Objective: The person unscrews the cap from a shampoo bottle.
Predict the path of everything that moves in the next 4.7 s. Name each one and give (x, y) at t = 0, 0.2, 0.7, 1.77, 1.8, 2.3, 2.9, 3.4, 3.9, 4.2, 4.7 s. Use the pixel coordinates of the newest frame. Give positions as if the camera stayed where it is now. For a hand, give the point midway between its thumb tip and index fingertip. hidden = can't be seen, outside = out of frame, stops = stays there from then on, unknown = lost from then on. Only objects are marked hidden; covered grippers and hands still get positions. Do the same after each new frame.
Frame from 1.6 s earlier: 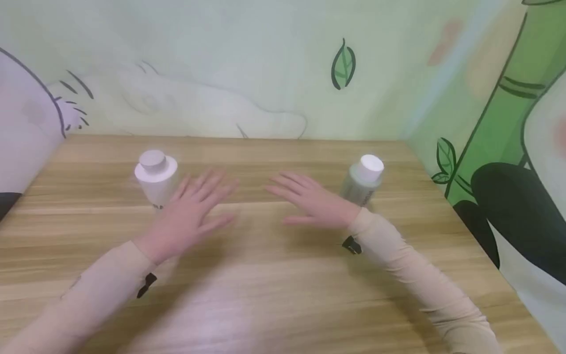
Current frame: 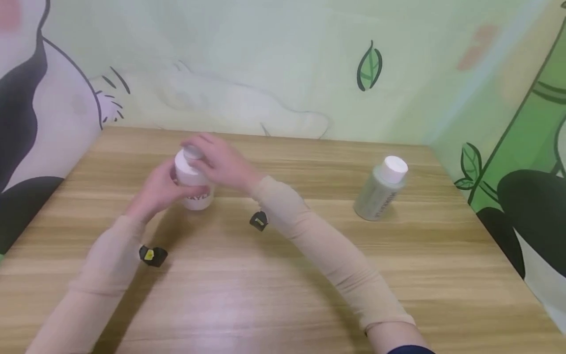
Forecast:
white shampoo bottle: (195, 182) (212, 182) (252, 208) (253, 208) (252, 208) (252, 210) (256, 209) (255, 208) stops
grey bottle cap: (193, 153) (218, 155) (270, 190) stops
left hand: (207, 172) (223, 177) (256, 205) stops
right hand: (191, 154) (214, 157) (261, 190) (258, 190) (258, 190) (261, 193) stops

